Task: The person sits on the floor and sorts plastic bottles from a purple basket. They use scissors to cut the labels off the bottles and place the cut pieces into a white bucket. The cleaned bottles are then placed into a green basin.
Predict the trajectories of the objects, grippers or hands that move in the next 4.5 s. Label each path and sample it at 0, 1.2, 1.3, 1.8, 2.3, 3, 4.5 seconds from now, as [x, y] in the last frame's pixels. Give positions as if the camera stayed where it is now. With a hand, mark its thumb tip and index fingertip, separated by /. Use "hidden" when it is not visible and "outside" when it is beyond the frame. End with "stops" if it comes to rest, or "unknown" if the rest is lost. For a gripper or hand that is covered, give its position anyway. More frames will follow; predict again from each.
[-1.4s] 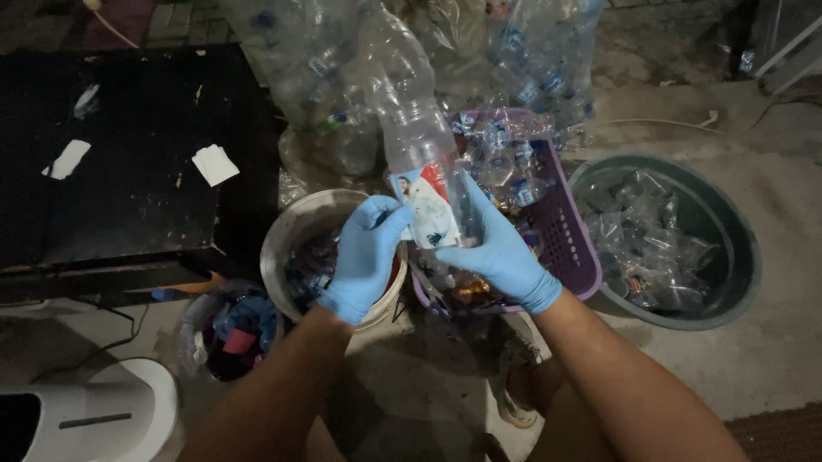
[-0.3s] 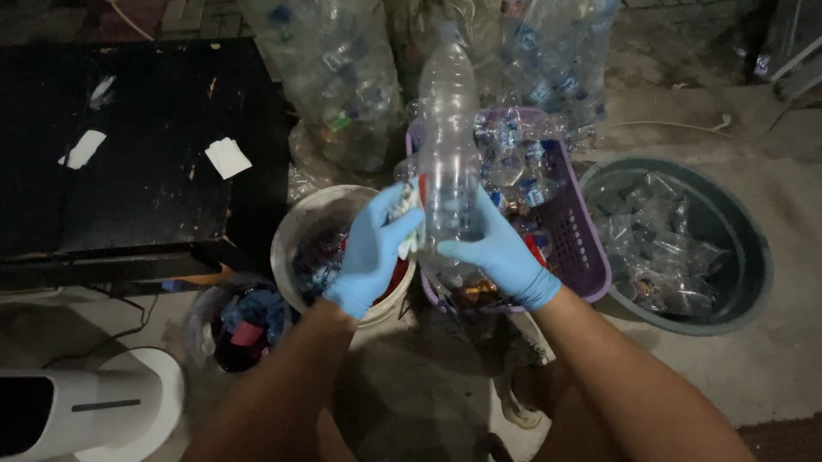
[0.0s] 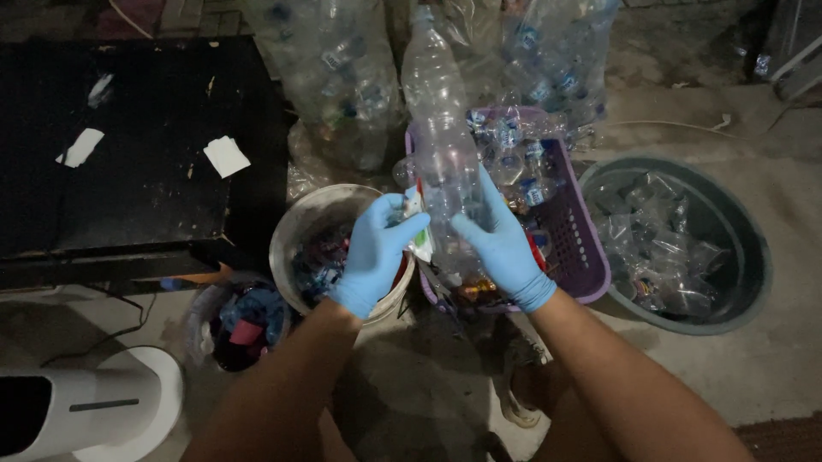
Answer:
large clear plastic bottle: [443, 144] [449, 168] [445, 163] [440, 177] [427, 188] [404, 215] [405, 236]
red, white and blue label: [416, 221] [325, 238] [328, 250] [324, 256] hidden hidden hidden
left hand: [434, 219]/[420, 206] [340, 224]/[333, 222] [341, 232]/[330, 232] [326, 210]/[306, 223] [318, 170]/[334, 159] [404, 149]/[400, 143] [355, 173]/[403, 126]
right hand: [455, 226]/[477, 162] [441, 235]/[460, 182] [438, 237]/[455, 183] [435, 248]/[455, 191] [436, 239]/[436, 214] [421, 256]/[376, 261] [416, 279]/[394, 291]

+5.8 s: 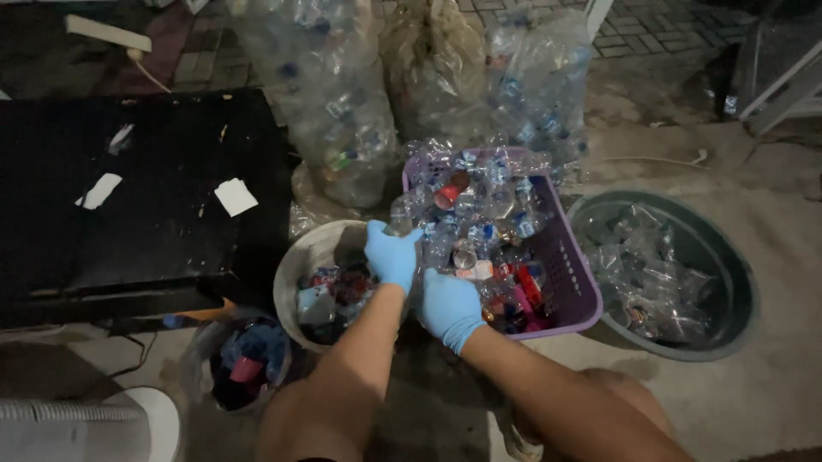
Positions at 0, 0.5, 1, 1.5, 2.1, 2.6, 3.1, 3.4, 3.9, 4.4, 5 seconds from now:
large clear plastic bottle: [419, 263] [460, 224] [638, 226] [711, 322] [704, 308] [670, 269] [670, 269] [670, 269] hidden hidden hidden
small clear Aqua bottle: hidden hidden hidden hidden hidden hidden [491, 243] [495, 235] [453, 224] [421, 237] [447, 234]
blue Aqua label: hidden hidden hidden hidden hidden hidden [484, 237] [490, 227] [442, 217] [412, 246] [441, 243]
left hand: [420, 231]/[392, 229] [427, 194]/[402, 196] [432, 269]/[403, 252] [436, 276]/[417, 249] [432, 277]/[412, 259] [426, 275]/[408, 260] [427, 277]/[410, 260] [430, 271]/[413, 254] [421, 270]/[394, 205] [432, 273]/[410, 217] [462, 265]/[439, 226]
right hand: [428, 291]/[433, 285] [463, 253]/[472, 251] [614, 240]/[624, 252] [707, 350]/[711, 361] [706, 326]/[715, 333] [658, 279]/[679, 266] [483, 253]/[496, 263] [486, 241]/[495, 252] [453, 222]/[467, 221] [428, 227]/[442, 229] [469, 200]/[476, 212]

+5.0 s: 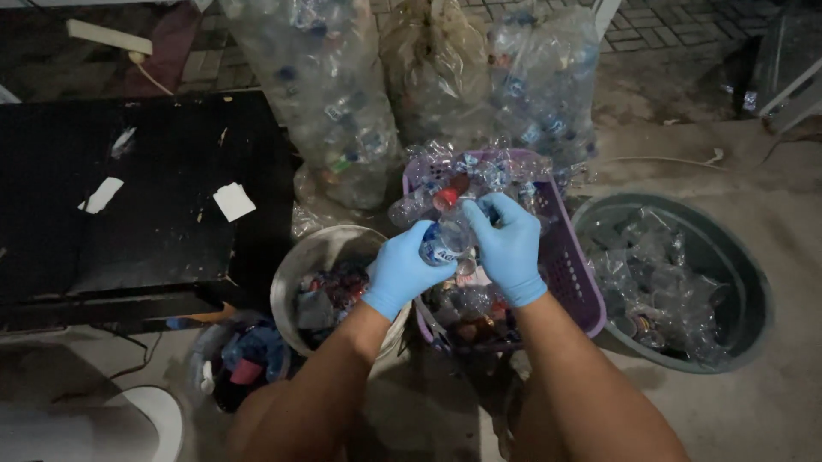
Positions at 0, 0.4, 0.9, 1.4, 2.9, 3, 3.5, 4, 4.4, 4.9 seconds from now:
small clear Aqua bottle: [444, 240] [445, 244] [437, 240] [392, 232] [339, 217] [342, 218] [345, 223] [355, 226] [352, 225] [343, 223]
blue Aqua label: [438, 249] [439, 250] [429, 248] [392, 218] [326, 191] [327, 192] [337, 200] [348, 207] [344, 209] [334, 206]
dark-handled scissors: [435, 332] [435, 332] [435, 332] [435, 332] [418, 281] [403, 290] [398, 298] [400, 299] [398, 297] [408, 293]
left hand: [459, 270]/[437, 231] [468, 272]/[430, 215] [453, 265]/[432, 216] [426, 231]/[399, 208] [340, 202]/[347, 196] [331, 208]/[347, 199] [345, 219]/[358, 190] [360, 230]/[369, 193] [355, 232]/[367, 193] [348, 222]/[347, 197]
right hand: [466, 207]/[473, 219] [459, 212]/[463, 215] [448, 215]/[450, 216] [455, 247]/[462, 239] [418, 287]/[396, 278] [413, 290]/[383, 294] [403, 296]/[379, 303] [397, 302]/[376, 309] [392, 306]/[378, 311] [398, 305]/[396, 295]

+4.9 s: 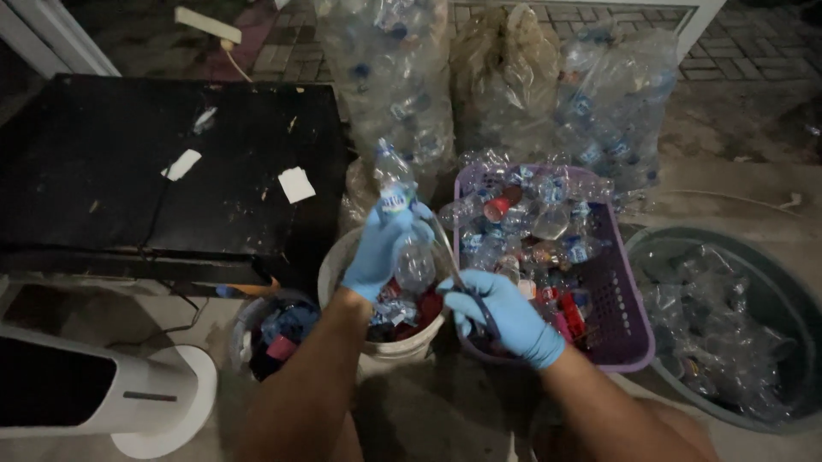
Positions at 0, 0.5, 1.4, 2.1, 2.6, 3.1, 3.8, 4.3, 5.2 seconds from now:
small clear Aqua bottle: [403, 216] [360, 201] [366, 211] [460, 240] [479, 235] [483, 245] [471, 249] stops
blue Aqua label: [397, 199] [355, 189] [360, 197] [455, 221] [477, 236] [480, 242] [462, 238] [465, 237] [459, 241]
dark-handled scissors: [460, 287] [479, 325] [473, 339] [506, 340] stops
left hand: [410, 215]/[411, 192] [373, 197]/[365, 188] [379, 206]/[364, 192] [465, 234]/[458, 212] [472, 268]/[463, 242] [463, 267]/[467, 250] [438, 231]/[435, 237] [451, 237]/[449, 235] [437, 232]/[440, 234]
right hand: [448, 298]/[446, 289] [483, 344]/[488, 326] [485, 353]/[497, 349] [459, 319]/[488, 228] [463, 288]/[509, 204] [454, 296]/[517, 219] [471, 287]/[488, 223] [482, 285]/[489, 229] [494, 274]/[480, 236]

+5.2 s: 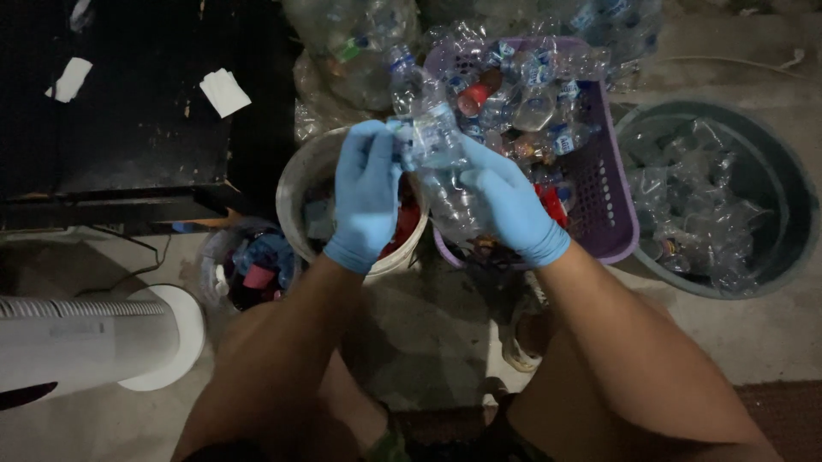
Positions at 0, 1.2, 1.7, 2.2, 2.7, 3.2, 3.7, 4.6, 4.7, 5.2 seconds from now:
small clear Aqua bottle: [434, 148] [432, 142] [436, 138] [440, 145] [448, 154] [462, 147] [463, 148] [420, 177] [419, 181] [412, 169]
blue Aqua label: [419, 139] [418, 142] [419, 135] [407, 128] [409, 157] [368, 140] [373, 150] hidden hidden hidden
left hand: [390, 128]/[393, 131] [399, 145]/[398, 154] [424, 145]/[412, 140] [409, 142]/[407, 142] [418, 151]/[404, 149] [387, 135]/[379, 119] [399, 146]/[377, 126] [425, 144]/[419, 113] [414, 127]/[429, 107] [444, 140]/[415, 136]
right hand: [464, 178]/[447, 130] [406, 192]/[462, 99] [427, 189]/[470, 94] [457, 197]/[450, 123] [418, 189]/[465, 109] [453, 190]/[485, 100] [449, 190]/[478, 106] [434, 234]/[415, 207] [432, 232]/[416, 209] [405, 223]/[419, 193]

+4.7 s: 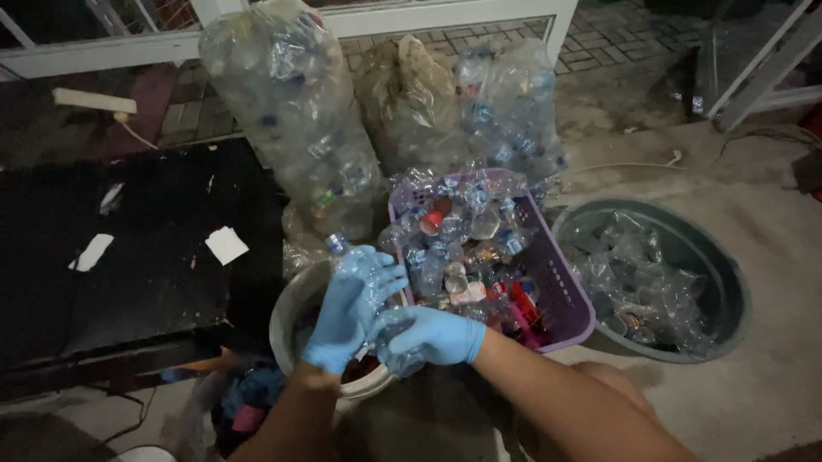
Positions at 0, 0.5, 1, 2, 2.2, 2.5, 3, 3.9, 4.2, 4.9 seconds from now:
small clear Aqua bottle: [374, 305] [368, 295] [377, 290] [358, 312] [364, 302] [370, 294] [388, 291] [373, 310] [381, 297] [377, 297]
left hand: [364, 264]/[375, 245] [390, 269]/[367, 268] [395, 267]/[358, 263] [348, 254]/[346, 244] [353, 250]/[360, 249] [371, 256]/[375, 262] [395, 261]/[383, 262] [367, 248]/[374, 225] [381, 255]/[381, 241] [371, 268]/[379, 269]
right hand: [391, 349]/[375, 330] [368, 343]/[377, 314] [386, 313]/[396, 306] [371, 327]/[371, 337] [366, 327]/[366, 334] [359, 333]/[367, 321] [385, 321]/[397, 301] [370, 321]/[360, 323] [368, 326]/[378, 320] [382, 311]/[382, 315]

